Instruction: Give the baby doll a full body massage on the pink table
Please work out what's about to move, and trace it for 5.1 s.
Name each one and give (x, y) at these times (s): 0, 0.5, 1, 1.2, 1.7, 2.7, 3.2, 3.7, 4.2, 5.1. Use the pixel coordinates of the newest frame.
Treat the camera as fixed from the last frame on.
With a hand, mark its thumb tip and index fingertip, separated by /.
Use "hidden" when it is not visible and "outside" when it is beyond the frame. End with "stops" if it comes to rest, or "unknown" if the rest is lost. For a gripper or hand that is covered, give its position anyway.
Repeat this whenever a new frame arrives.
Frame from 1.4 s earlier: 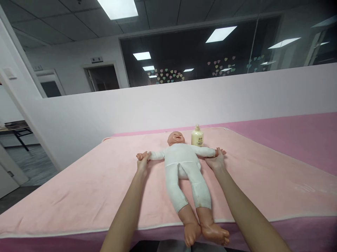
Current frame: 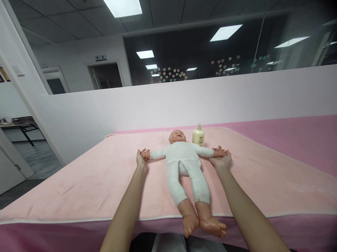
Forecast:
left hand: (140, 150)/(147, 150) (148, 149)/(148, 150) (144, 148)/(147, 149) stops
right hand: (227, 150)/(222, 148) (225, 150)/(221, 148) (224, 150)/(221, 149) (225, 149)/(221, 149) (224, 148)/(220, 148) (224, 147)/(220, 148) (223, 148)/(220, 148) (222, 148)/(219, 147) (220, 147)/(219, 149) (217, 147)/(217, 148)

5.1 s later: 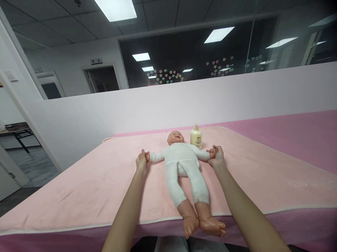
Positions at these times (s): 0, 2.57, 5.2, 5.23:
left hand: (144, 149)/(148, 154) (163, 150)/(161, 147) (158, 151)/(151, 145) (158, 151)/(151, 145)
right hand: (214, 147)/(214, 148) (188, 152)/(191, 145) unknown

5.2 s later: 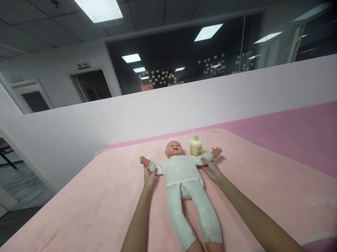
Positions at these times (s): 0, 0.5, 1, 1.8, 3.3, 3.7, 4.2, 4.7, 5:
left hand: (157, 168)/(149, 161) (159, 167)/(150, 161) (159, 168)/(150, 162) (158, 169)/(151, 161) (156, 166)/(151, 162) (157, 166)/(151, 162) (157, 166)/(151, 162) (156, 167)/(150, 163) (147, 164)/(143, 163)

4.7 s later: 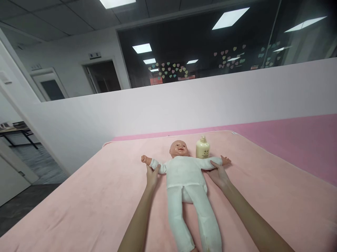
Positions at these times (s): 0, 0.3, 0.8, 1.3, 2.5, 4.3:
left hand: (159, 165)/(153, 160) (151, 161)/(147, 159) (142, 163)/(142, 161) (146, 163)/(143, 160) (145, 164)/(144, 162) (142, 167)/(142, 168)
right hand: (210, 161)/(208, 157) (225, 161)/(227, 160) (227, 163)/(229, 161) (219, 162)/(225, 159) (220, 162)/(224, 160) (227, 161)/(227, 158)

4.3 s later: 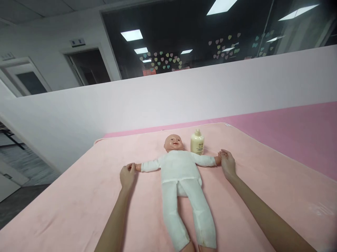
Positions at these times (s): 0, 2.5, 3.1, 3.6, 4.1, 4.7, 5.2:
right hand: (220, 154)/(220, 150) (224, 234)/(218, 226) unknown

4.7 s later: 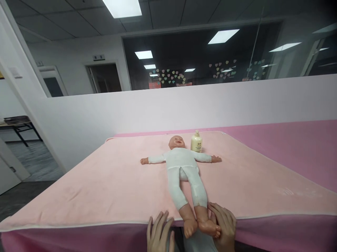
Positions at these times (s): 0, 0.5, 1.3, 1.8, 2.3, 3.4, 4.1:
left hand: (169, 231)/(172, 219) (178, 221)/(179, 208) (181, 193)/(181, 186) (185, 201)/(189, 194) (178, 163)/(181, 161) (166, 157)/(166, 158) (166, 157)/(168, 156)
right hand: (213, 219)/(209, 208) (214, 220)/(208, 209) (202, 185)/(200, 188) (202, 185)/(201, 188) (204, 175)/(202, 180) (193, 155)/(192, 160) (193, 155)/(193, 159)

